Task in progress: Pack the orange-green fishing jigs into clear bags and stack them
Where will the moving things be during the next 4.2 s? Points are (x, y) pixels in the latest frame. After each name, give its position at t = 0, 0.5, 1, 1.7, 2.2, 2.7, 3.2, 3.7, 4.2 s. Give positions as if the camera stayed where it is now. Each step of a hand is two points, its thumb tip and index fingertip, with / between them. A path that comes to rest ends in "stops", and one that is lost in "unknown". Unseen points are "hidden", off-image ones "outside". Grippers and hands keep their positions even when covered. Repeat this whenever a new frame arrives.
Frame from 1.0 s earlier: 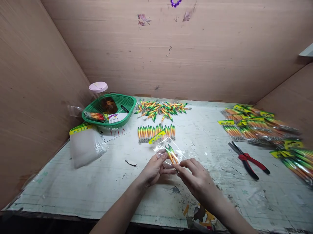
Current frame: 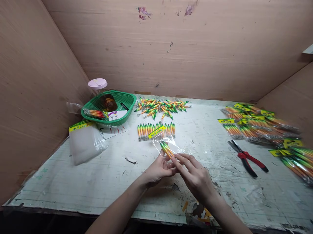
clear bag with yellow header: (165, 147) (164, 151) (163, 148) (162, 148) (162, 147) (163, 147) (161, 152) (163, 150) (154, 153)
pair of orange-green jigs: (168, 151) (171, 149) (169, 149) (169, 149) (169, 147) (163, 147) (161, 152) (161, 154) (153, 152)
left hand: (181, 172)/(175, 145) (177, 170)/(169, 141) (181, 170)/(174, 142) (182, 171)/(175, 144) (184, 171)/(179, 148) (182, 175)/(173, 143) (158, 144)/(166, 140) (162, 148)/(167, 142) (153, 142)/(159, 137)
right hand: (181, 167)/(170, 158) (182, 163)/(175, 161) (179, 164)/(173, 153) (174, 165)/(169, 158) (180, 161)/(172, 155) (182, 161)/(175, 152) (181, 168)/(168, 164) (171, 163)/(174, 162) (174, 136)/(175, 134)

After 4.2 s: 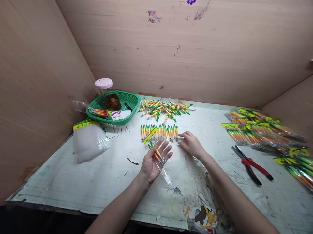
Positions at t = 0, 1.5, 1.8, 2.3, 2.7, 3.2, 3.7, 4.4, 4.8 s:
clear bag with yellow header: (157, 155) (164, 155) (164, 155) (164, 155) (165, 154) (158, 154) (158, 154) (164, 156) (165, 157)
pair of orange-green jigs: (156, 154) (160, 156) (160, 157) (161, 157) (162, 158) (156, 154) (156, 155) (159, 157) (161, 160)
pair of orange-green jigs: (176, 133) (175, 160) (169, 156) (170, 155) (169, 156) (162, 151) (162, 152) (165, 155) (167, 158)
orange-green fishing jig: hidden (171, 132) (171, 132) (171, 132) (171, 132) (170, 132) (182, 146) (172, 156) (173, 156)
left hand: (156, 144)/(162, 139) (163, 146)/(168, 144) (164, 147)/(169, 145) (163, 148)/(170, 146) (165, 150)/(169, 147) (161, 146)/(164, 142) (163, 148)/(164, 144) (168, 152)/(171, 150) (171, 154)/(173, 153)
right hand: (178, 139)/(178, 136) (184, 173)/(177, 170) (182, 169)/(175, 167) (180, 167)/(179, 168) (179, 166)/(179, 167) (170, 137)/(171, 136) (192, 158)/(191, 155) (182, 171)/(180, 172) (183, 169)/(183, 169)

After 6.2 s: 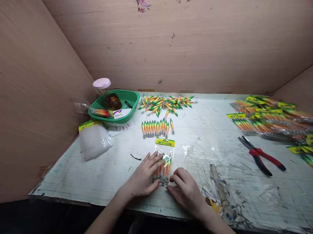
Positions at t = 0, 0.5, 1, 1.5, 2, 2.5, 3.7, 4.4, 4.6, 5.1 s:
clear bag with yellow header: (163, 162) (163, 160) (163, 159) (160, 160) stops
pair of orange-green jigs: (157, 169) (157, 163) (158, 160) hidden hidden hidden (154, 160) stops
pair of orange-green jigs: (164, 168) (164, 165) (165, 160) hidden hidden hidden (160, 158) stops
orange-green fishing jig: (169, 167) (169, 165) (170, 160) (167, 160) (167, 158) (167, 157) (165, 156) (164, 159) stops
left hand: (157, 179)/(166, 161) (160, 171)/(162, 175) (164, 176)/(168, 178) (163, 177)/(168, 159) (165, 176)/(168, 160) (166, 173)/(169, 159) (154, 182)/(151, 166) (159, 180)/(148, 167) (158, 179)/(149, 168) (153, 184)/(161, 182)
right hand: (170, 182)/(171, 184) (164, 178)/(167, 187) (170, 174)/(173, 181) (173, 171)/(171, 176) (175, 173)/(171, 175) (175, 171)/(171, 173) (161, 170)/(161, 178) (159, 189)/(160, 193) (174, 179)/(177, 186) (184, 180)/(173, 177)

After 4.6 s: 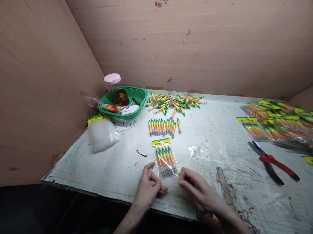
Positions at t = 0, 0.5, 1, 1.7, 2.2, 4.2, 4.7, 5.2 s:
clear bag with yellow header: (165, 159) (167, 158) (169, 165) (171, 163) (171, 164) outside outside outside
pair of orange-green jigs: (161, 161) (161, 160) (163, 169) (164, 166) (164, 167) hidden hidden hidden
pair of orange-green jigs: (167, 159) (168, 158) (169, 167) (171, 166) (170, 166) hidden hidden hidden
orange-green fishing jig: (171, 158) (172, 157) (174, 166) (175, 165) (175, 164) hidden hidden hidden
left hand: (164, 177)/(154, 165) (159, 181)/(167, 180) (158, 195)/(165, 198) (160, 187)/(172, 170) (159, 192)/(166, 194) unknown
right hand: (181, 177)/(184, 185) (191, 180)/(179, 176) (187, 196)/(181, 197) (188, 193)/(180, 193) (190, 191)/(182, 193) outside outside (233, 162)/(225, 153)

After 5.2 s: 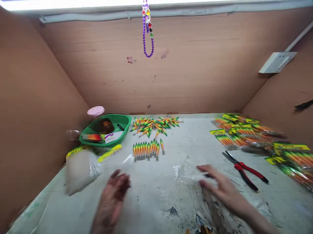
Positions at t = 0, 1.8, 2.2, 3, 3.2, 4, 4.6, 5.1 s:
clear bag with yellow header: hidden (145, 179) (154, 171) (147, 189) (144, 186) (140, 188) (149, 184) (146, 186)
orange-green fishing jig: (162, 146) (179, 202) (163, 181) (147, 185) (149, 189) (140, 188) (149, 186) (149, 187)
orange-green fishing jig: hidden (157, 150) (157, 150) (157, 150) (157, 150) (162, 185) (150, 181) (142, 183)
right hand: (206, 178)/(202, 169) outside/(186, 228) (178, 204)/(167, 196) (165, 191)/(163, 184) (164, 188)/(162, 193) (177, 199)/(174, 196) (162, 195)/(156, 191) (162, 194)/(159, 199)

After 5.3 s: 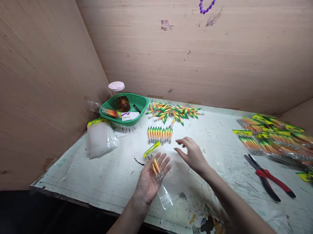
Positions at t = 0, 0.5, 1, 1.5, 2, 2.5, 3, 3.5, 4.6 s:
clear bag with yellow header: (158, 169) (156, 167) (164, 168) (163, 167) (166, 168) (156, 171) (154, 170) (163, 171) (162, 170)
orange-green fishing jig: (171, 134) (184, 157) (171, 166) (169, 166) (172, 164) (158, 167) (156, 165) (164, 167) (162, 166)
orange-green fishing jig: hidden (169, 133) (169, 133) (169, 133) (169, 133) (169, 134) (183, 150) (172, 169) (166, 164)
orange-green fishing jig: hidden (167, 134) (167, 134) (167, 134) (167, 134) (167, 134) (167, 134) (167, 134) (193, 168)
left hand: (155, 157)/(160, 154) (155, 155)/(159, 152) (162, 156)/(166, 154) (160, 156)/(165, 154) (163, 157)/(169, 156) (156, 162)/(158, 157) (154, 160)/(157, 156) (163, 160)/(165, 156) (164, 162)/(165, 160)
right hand: (176, 146)/(176, 145) (196, 171)/(192, 167) (184, 181)/(179, 183) (182, 180)/(182, 188) (186, 179)/(185, 186) (167, 141)/(168, 138) (192, 162)/(190, 161) (189, 185)/(182, 188) (209, 185)/(204, 181)

